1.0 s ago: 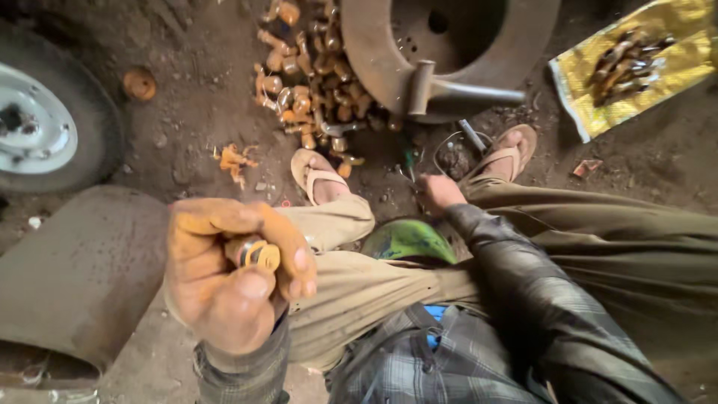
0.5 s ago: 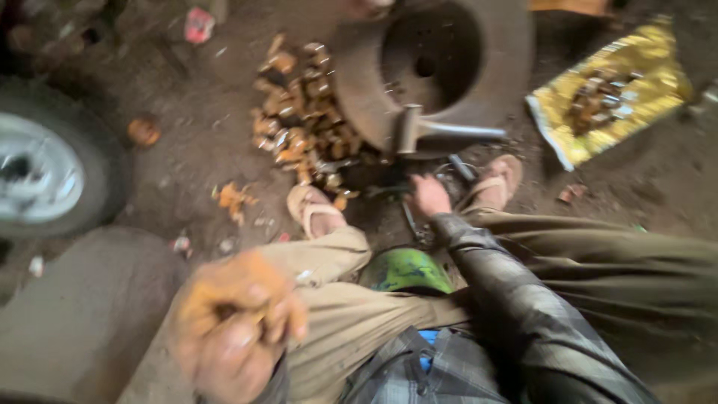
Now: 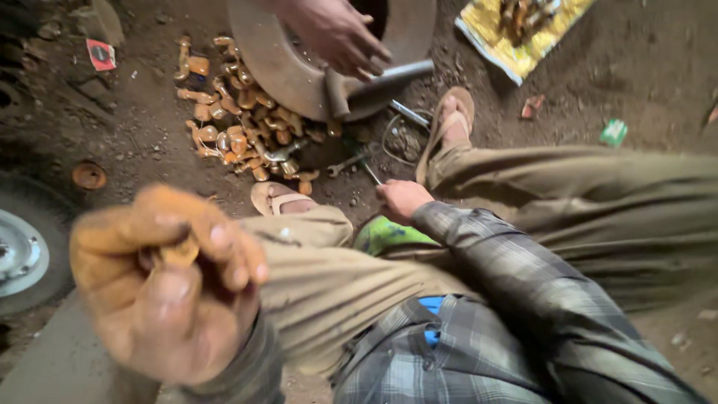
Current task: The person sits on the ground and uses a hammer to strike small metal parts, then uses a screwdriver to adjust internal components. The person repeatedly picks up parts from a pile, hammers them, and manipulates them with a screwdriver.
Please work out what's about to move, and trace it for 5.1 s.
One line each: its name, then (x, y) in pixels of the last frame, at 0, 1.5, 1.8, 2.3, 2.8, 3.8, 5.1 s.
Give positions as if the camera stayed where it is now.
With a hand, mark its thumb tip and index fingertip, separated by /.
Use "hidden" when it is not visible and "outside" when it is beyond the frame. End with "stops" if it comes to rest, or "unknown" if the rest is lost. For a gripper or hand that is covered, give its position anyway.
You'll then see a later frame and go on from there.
small orange metal part with threaded end: (174, 251) (282, 120) (275, 98) (286, 78) (288, 125) (289, 130) hidden
left hand: (167, 269)/(172, 237) (257, 97)/(261, 82) (268, 99)/(271, 75) (289, 91)/(287, 60) (316, 147)/(276, 105) (291, 152)/(265, 119) (283, 167)/(277, 157)
right hand: (378, 209)/(377, 197) (324, 175)/(316, 143) (302, 135)/(293, 97) (327, 89)/(310, 59) (335, 129)/(315, 97) (327, 140)/(304, 105) (316, 158)/(303, 145)

